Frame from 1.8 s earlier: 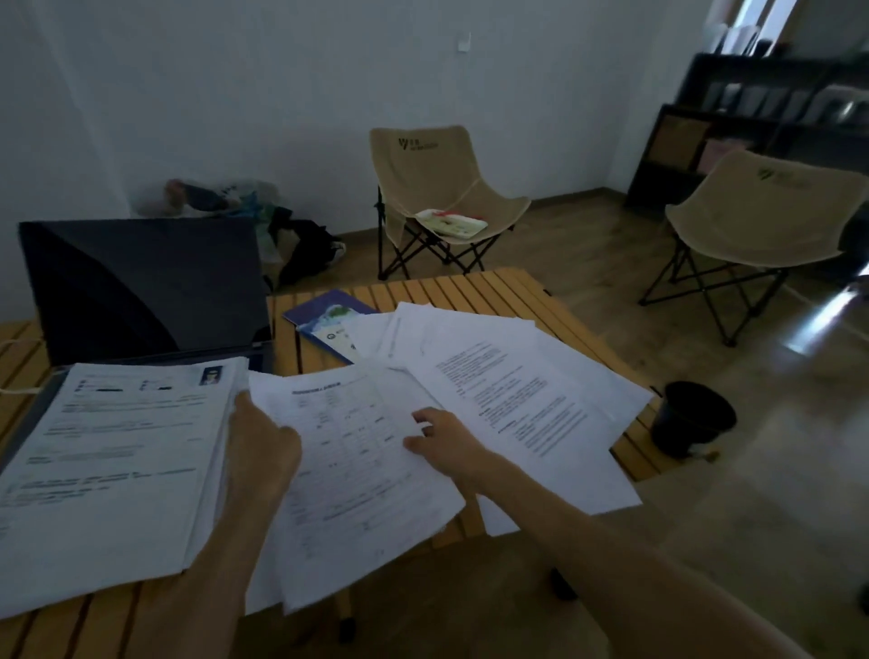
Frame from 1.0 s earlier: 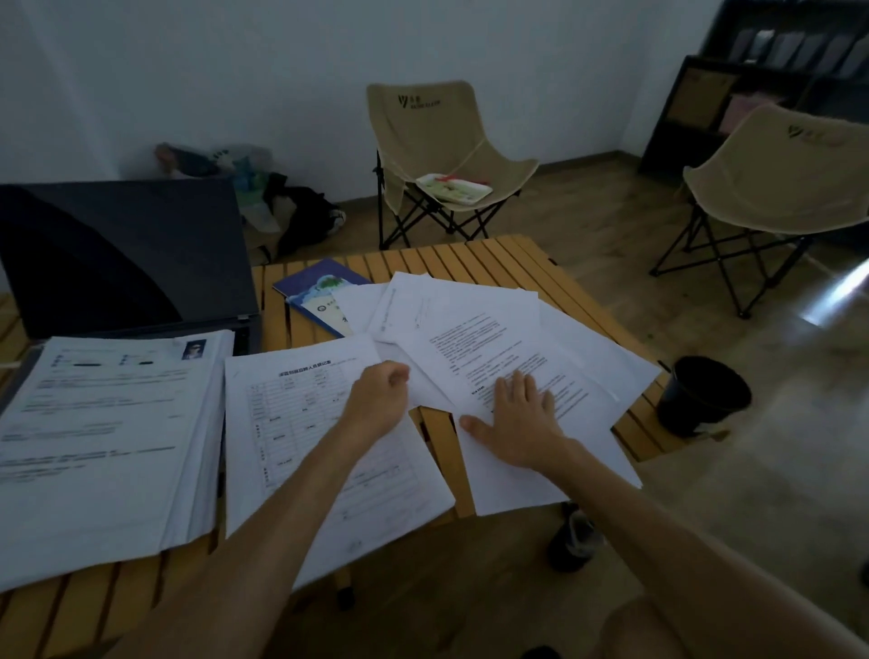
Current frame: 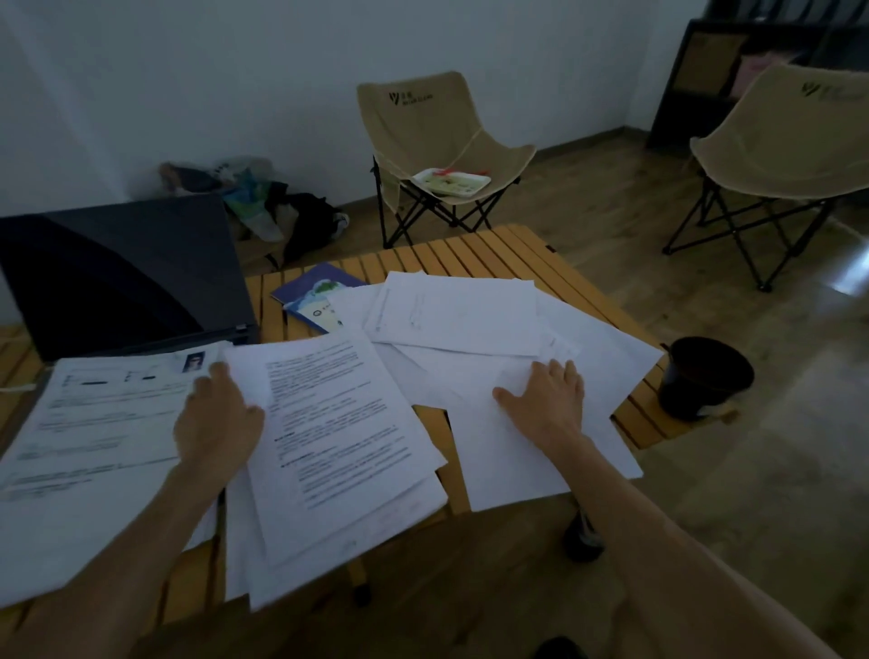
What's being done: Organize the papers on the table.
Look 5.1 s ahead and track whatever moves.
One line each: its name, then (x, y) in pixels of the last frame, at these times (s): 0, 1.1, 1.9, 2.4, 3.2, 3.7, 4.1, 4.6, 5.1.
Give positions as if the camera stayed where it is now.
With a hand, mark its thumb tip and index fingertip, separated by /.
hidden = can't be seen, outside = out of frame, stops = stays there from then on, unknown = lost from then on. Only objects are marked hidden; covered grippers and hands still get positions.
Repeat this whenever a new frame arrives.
printed sheet with handwritten back: (455, 315) (467, 245) (401, 299) (372, 349) (327, 427) (330, 451) (313, 441) (307, 455) (272, 457)
left hand: (250, 413)/(223, 385) (382, 256)/(385, 252) (281, 286)/(297, 277) unknown
right hand: (501, 385)/(540, 363) (505, 342)/(513, 340) (492, 367)/(487, 365) (457, 373)/(456, 367) (422, 391)/(439, 359) (415, 419)/(426, 414) (408, 417)/(409, 433) (401, 446)/(393, 426) (418, 434)/(420, 416)

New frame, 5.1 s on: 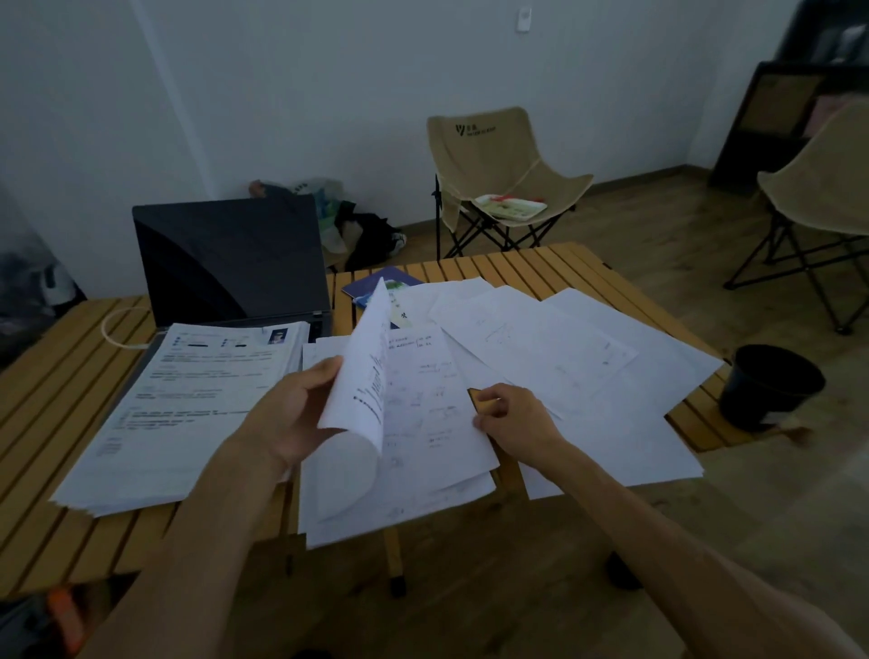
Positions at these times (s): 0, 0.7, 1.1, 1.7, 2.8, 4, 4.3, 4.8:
printed sheet with handwritten back: (356, 401) (324, 393) (351, 352) (361, 388) (385, 413) (392, 485) hidden hidden
scribbled sheet: (536, 347) (536, 347) (536, 347) (536, 347) (528, 341) (414, 329) (369, 416) (367, 418)
left hand: (344, 363)/(363, 367) (289, 369)/(304, 375) (331, 391)/(331, 376) (298, 373)/(306, 389) (337, 389)/(337, 376) (377, 339)/(383, 347) (339, 419)/(316, 384) (385, 422)/(373, 397)
right hand: (475, 413)/(477, 399) (471, 406)/(466, 408) (423, 371)/(410, 375) (427, 426)/(428, 411) (507, 386)/(543, 361) (532, 263)/(551, 232) (501, 400)/(537, 371) (535, 377)/(570, 369)

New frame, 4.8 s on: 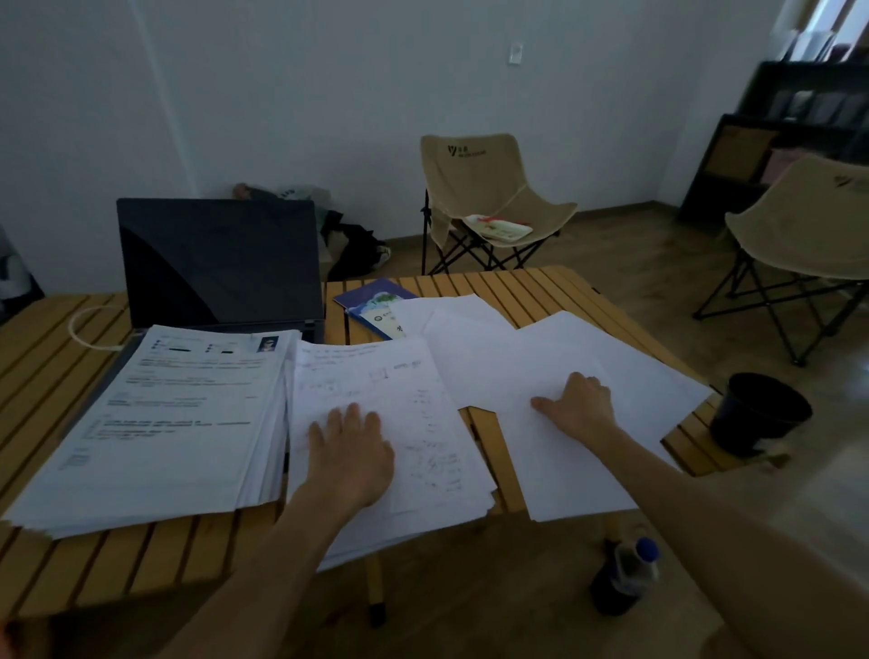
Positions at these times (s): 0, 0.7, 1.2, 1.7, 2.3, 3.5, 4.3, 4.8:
scribbled sheet: (387, 435) (487, 426) (487, 426) hidden hidden hidden hidden hidden
printed text sheet: (482, 364) (505, 358) (505, 276) (392, 427) (394, 440) (394, 440) hidden hidden
mostly blank sheet: (577, 442) (577, 442) (577, 442) (573, 427) (574, 409) (462, 434) (452, 392) (414, 432)
resume with blue header: hidden hidden hidden hidden hidden (447, 435) (348, 427) (375, 340)
left hand: (384, 438)/(370, 411) (527, 399)/(517, 389) (434, 262)/(436, 260) (323, 380)/(316, 384) (352, 398)/(353, 383) (354, 368)/(352, 388) (302, 365)/(311, 362) (367, 401)/(364, 373)
right hand: (533, 396)/(566, 390) (581, 374)/(579, 374) (601, 382)/(593, 382) (560, 411)/(609, 398) (606, 358)/(599, 338) (526, 381)/(516, 389) (513, 388)/(512, 383) (506, 390)/(511, 385)

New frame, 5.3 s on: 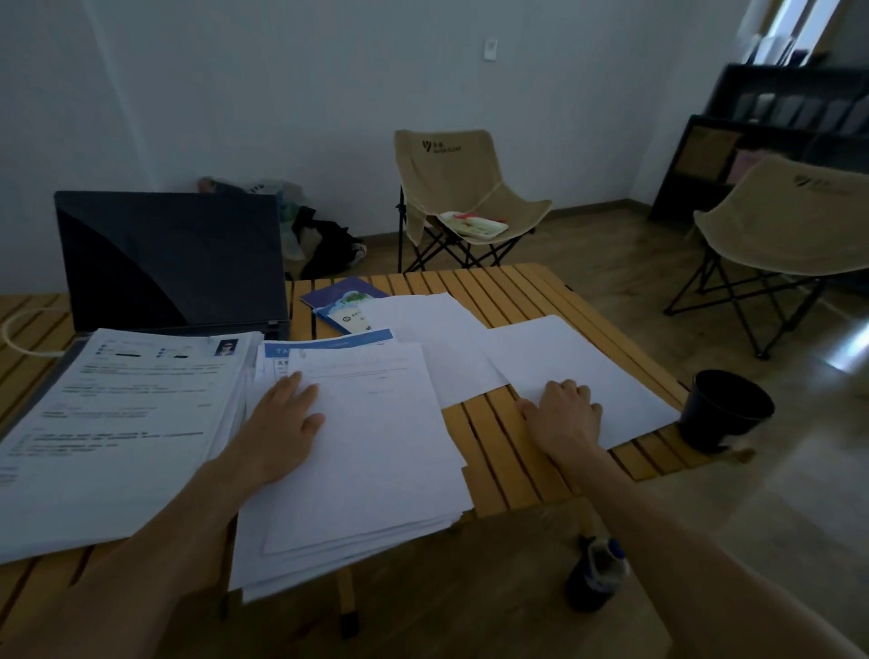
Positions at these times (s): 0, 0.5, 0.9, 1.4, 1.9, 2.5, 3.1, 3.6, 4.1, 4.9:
resume with blue header: (326, 345) (326, 345) (326, 345) (326, 345) (326, 345) (326, 345) (326, 345) (374, 301) (381, 279) (372, 142)
printed text sheet: (577, 378) (503, 304) (527, 334) (392, 411) (366, 441) (366, 441) (366, 441) hidden hidden hidden
resume with photo and dark headings: (441, 340) (441, 340) (441, 340) (441, 340) (423, 306) (338, 139) (341, 365) (365, 377) (392, 367) (371, 206)
left hand: (319, 410)/(312, 379) (326, 382)/(300, 331) (311, 399)/(294, 361) (295, 372)/(282, 349) (320, 403)/(312, 372) (324, 398)/(319, 379) (286, 410)/(303, 393) (321, 390)/(334, 366) (356, 355)/(353, 343) (348, 242)/(335, 218)
right hand: (525, 393)/(548, 394) (543, 349)/(542, 342) (534, 362)/(526, 353) (430, 395)/(428, 383) (455, 370)/(513, 344) (426, 347)/(420, 318) (427, 412)/(429, 385) (424, 408)/(448, 385) (442, 413)/(455, 380) (444, 352)/(438, 332)

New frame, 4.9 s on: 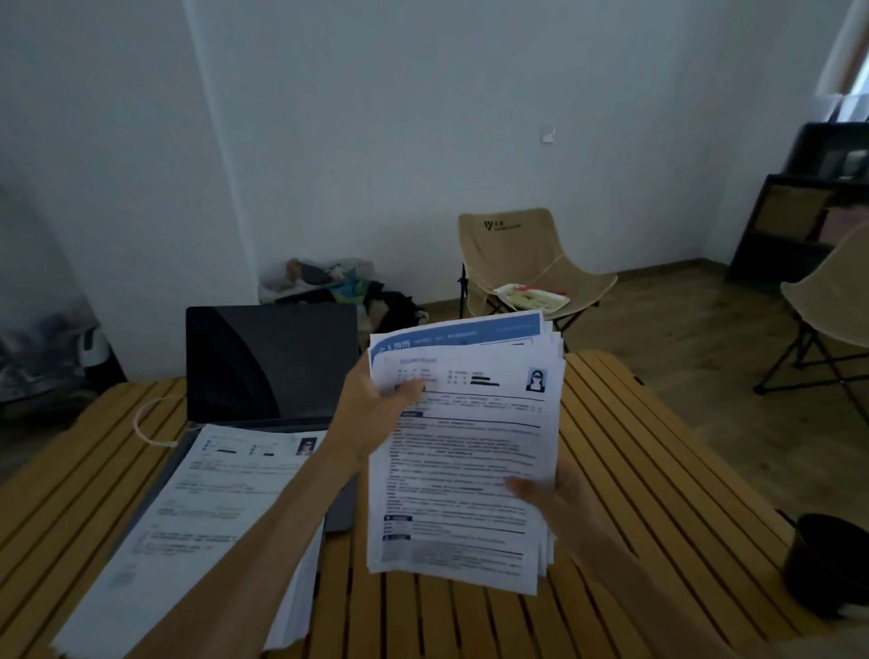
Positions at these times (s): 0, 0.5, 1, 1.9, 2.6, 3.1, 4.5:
resume with photo and dark headings: (464, 465) (464, 445) hidden hidden hidden (429, 443) (73, 569)
thick stack of resumes: (197, 533) (197, 533) (197, 533) (197, 533) (197, 533) (197, 533) (230, 549)

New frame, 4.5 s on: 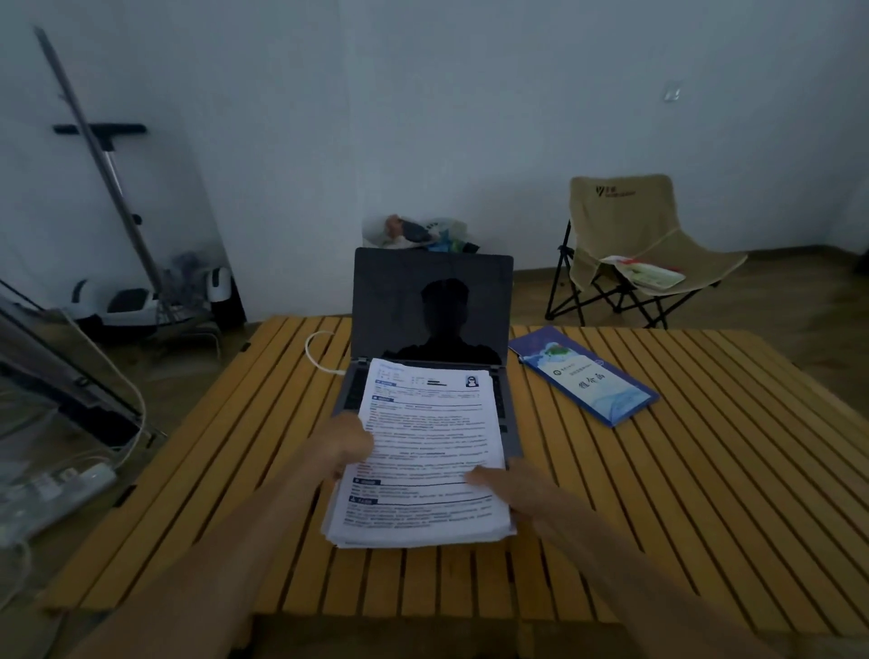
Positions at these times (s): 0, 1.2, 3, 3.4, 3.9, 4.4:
resume with photo and dark headings: (424, 451) (690, 464) (724, 476) (718, 479) (720, 458) (710, 471)
thick stack of resumes: (421, 469) (713, 448) (747, 460) (740, 460) (743, 441) (729, 453)
left hand: (377, 440)/(371, 449) (610, 369)/(599, 378) (657, 417)/(640, 391) (611, 482)/(608, 439) (621, 485)/(605, 439) (591, 491)/(592, 438)
right hand: (456, 485)/(471, 480) (760, 521)/(752, 491) (786, 548)/(793, 524) (851, 519)/(847, 484) outside (791, 436)/(796, 420)

